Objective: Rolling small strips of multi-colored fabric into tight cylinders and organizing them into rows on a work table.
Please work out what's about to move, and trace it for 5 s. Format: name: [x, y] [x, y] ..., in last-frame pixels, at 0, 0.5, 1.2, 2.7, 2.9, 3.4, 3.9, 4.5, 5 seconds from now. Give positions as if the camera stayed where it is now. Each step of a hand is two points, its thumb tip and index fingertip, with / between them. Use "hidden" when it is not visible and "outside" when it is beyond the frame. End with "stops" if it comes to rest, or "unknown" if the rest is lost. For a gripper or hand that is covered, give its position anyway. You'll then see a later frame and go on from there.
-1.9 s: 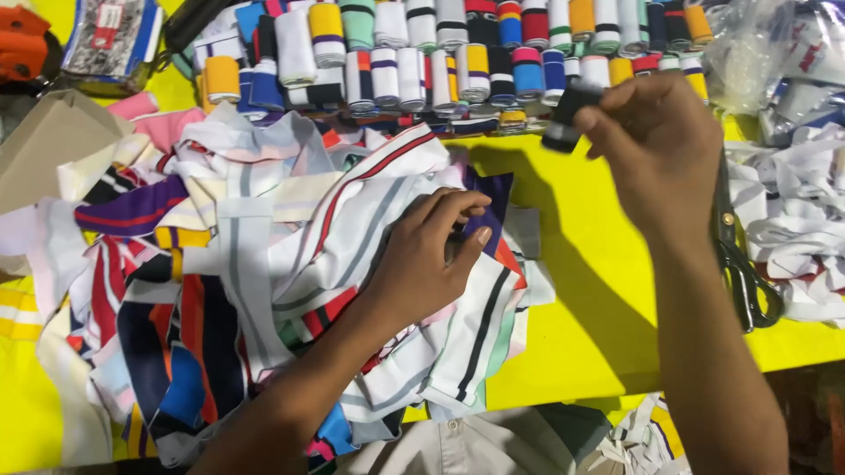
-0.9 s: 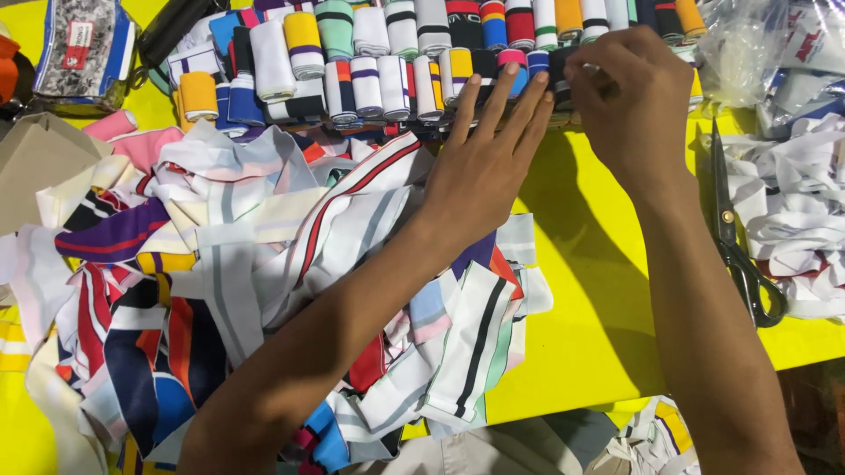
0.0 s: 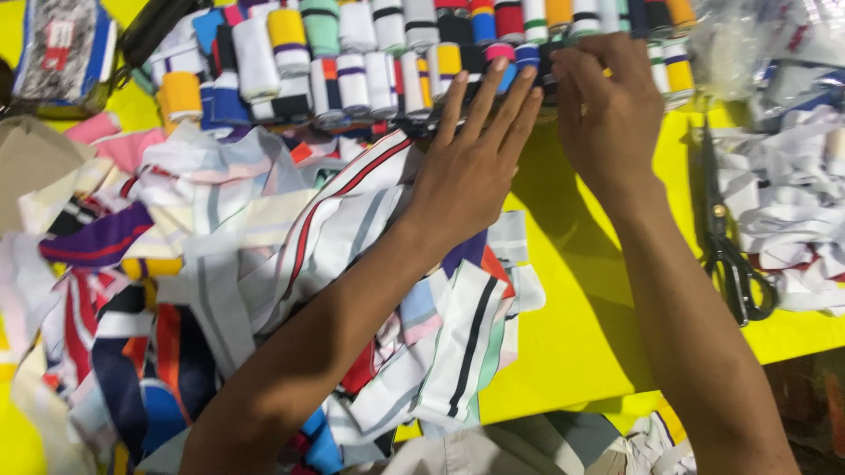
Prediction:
black fabric roll: [551, 69] [553, 66] [534, 74] stops
white fabric strip with black stripe: [459, 340] [459, 340] [451, 367] [442, 186] [469, 203] [438, 247] [401, 201] [450, 196] [488, 248]
left hand: [513, 156]/[541, 90] [515, 153]/[546, 107] [367, 285]/[388, 272] [432, 230]/[438, 136] [455, 272]/[468, 213] [425, 272]/[467, 240] [399, 211]/[422, 160] [369, 211]/[391, 251] [468, 279]/[465, 224]
right hand: [566, 59]/[559, 55] [571, 67]/[564, 60] [434, 360]/[409, 291] [444, 239]/[445, 245] [527, 163]/[512, 174] [464, 193]/[463, 209] [436, 236]/[434, 217] [523, 222]/[517, 213] [535, 255]/[526, 256]

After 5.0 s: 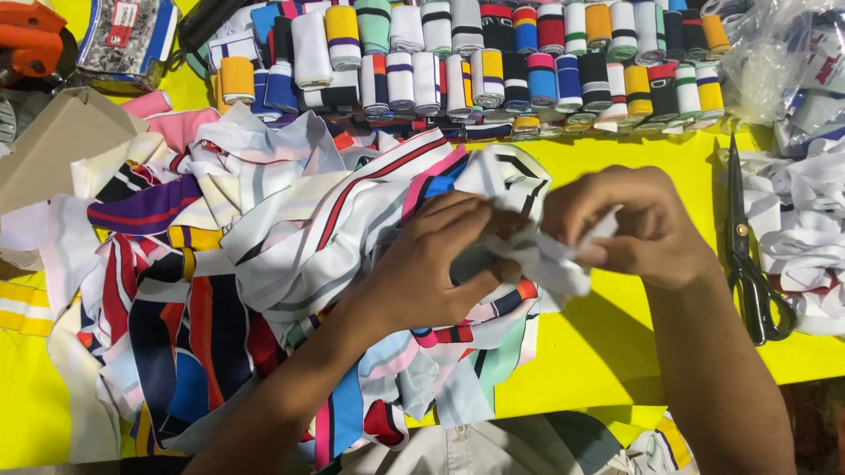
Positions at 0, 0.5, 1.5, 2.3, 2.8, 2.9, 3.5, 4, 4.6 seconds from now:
white fabric strip with black stripe: [531, 244] [507, 218] [530, 248] [542, 259] [523, 226] [524, 228] [453, 228] [509, 208] [512, 219]
left hand: [508, 273]/[508, 221] [515, 276]/[541, 227] [495, 302]/[523, 276] [461, 223]/[461, 208] [503, 260]/[506, 240] [508, 272]/[494, 271] [450, 190]/[420, 237] [476, 231]/[480, 292] [504, 278]/[491, 311]
right hand: [579, 252]/[570, 253] [541, 171]/[513, 169] [553, 167]/[500, 214] [578, 330]/[524, 315] [552, 208]/[496, 211] [550, 208]/[497, 214] [461, 293]/[482, 297] [519, 194]/[503, 197] [521, 185]/[485, 179]

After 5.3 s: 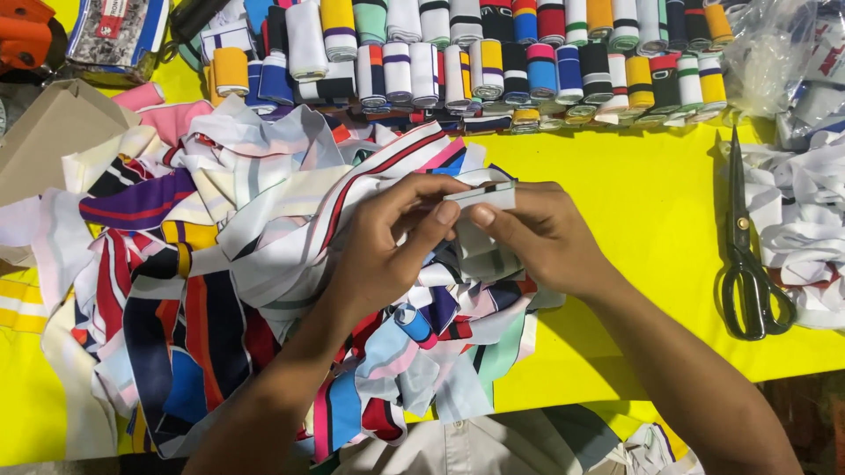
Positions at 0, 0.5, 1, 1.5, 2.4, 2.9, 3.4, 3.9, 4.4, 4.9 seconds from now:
white fabric strip with black stripe: [483, 222] [472, 215] [467, 214] [464, 221] [469, 216] [469, 216] [470, 216] [466, 210] [471, 214] [472, 216]
left hand: [452, 210]/[465, 189] [442, 193]/[451, 189] [446, 196]/[457, 203] [444, 194]/[456, 196] [451, 198]/[449, 177] [440, 199]/[453, 189] [436, 212]/[449, 184] [448, 194]/[455, 184] [449, 202]/[457, 192] [438, 205]/[454, 195]
right hand: [485, 207]/[451, 202] [495, 203]/[503, 236] [479, 204]/[472, 190] [478, 212]/[465, 195] [486, 214]/[474, 195] [492, 202]/[478, 183] [496, 202]/[478, 187] [481, 211]/[469, 185] [488, 204]/[475, 183] [503, 197]/[481, 181]

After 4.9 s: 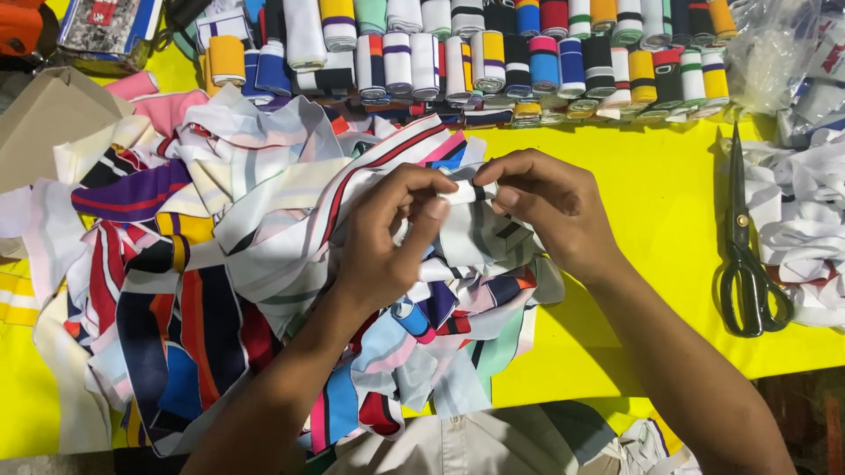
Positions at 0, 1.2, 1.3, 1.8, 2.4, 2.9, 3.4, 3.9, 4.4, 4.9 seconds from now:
left hand: [437, 200]/[454, 190] [445, 187]/[453, 185] [453, 189]/[455, 180] [447, 190]/[456, 184] [446, 194]/[454, 186] [442, 192]/[457, 179] [453, 202]/[462, 188] [452, 196]/[451, 171] [456, 196]/[461, 186] [454, 195]/[461, 186]
right hand: [503, 193]/[480, 176] [476, 206]/[464, 185] [480, 203]/[467, 185] [481, 204]/[467, 182] [485, 203]/[473, 184] [493, 194]/[479, 174] [496, 194]/[483, 176] [482, 202]/[475, 175] stops

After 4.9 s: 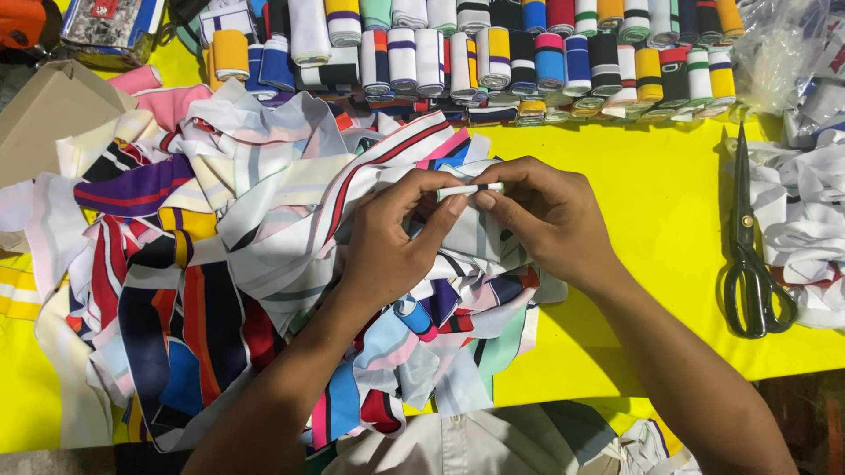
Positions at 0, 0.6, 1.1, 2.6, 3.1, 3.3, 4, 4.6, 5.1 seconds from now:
white fabric strip with black stripe: [470, 206] [472, 206] [471, 206] [470, 201] [471, 199] [468, 200] [467, 203] [451, 203] [465, 200]
left hand: [456, 193]/[463, 185] [451, 192]/[459, 182] [438, 197]/[459, 191] [454, 193]/[454, 176] [458, 198]/[459, 180] [453, 189]/[455, 180] [421, 185]/[456, 181] [478, 226]/[447, 140] [448, 192]/[451, 180]

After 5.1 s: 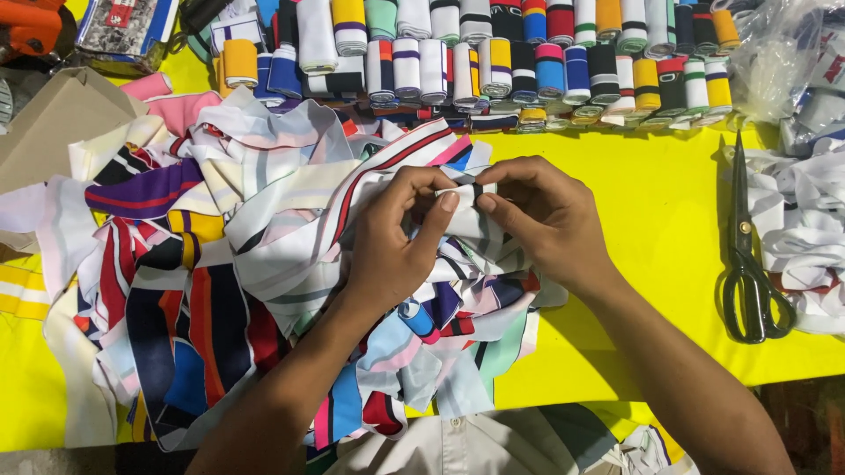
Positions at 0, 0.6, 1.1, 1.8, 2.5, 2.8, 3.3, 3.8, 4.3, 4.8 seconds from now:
left hand: [450, 198]/[454, 187] [453, 196]/[458, 187] [449, 200]/[460, 189] [455, 202]/[461, 183] [457, 198]/[460, 185] [451, 203]/[457, 189] [433, 201]/[466, 193] [462, 205]/[465, 191] [456, 199]/[460, 192] [456, 201]/[460, 185]

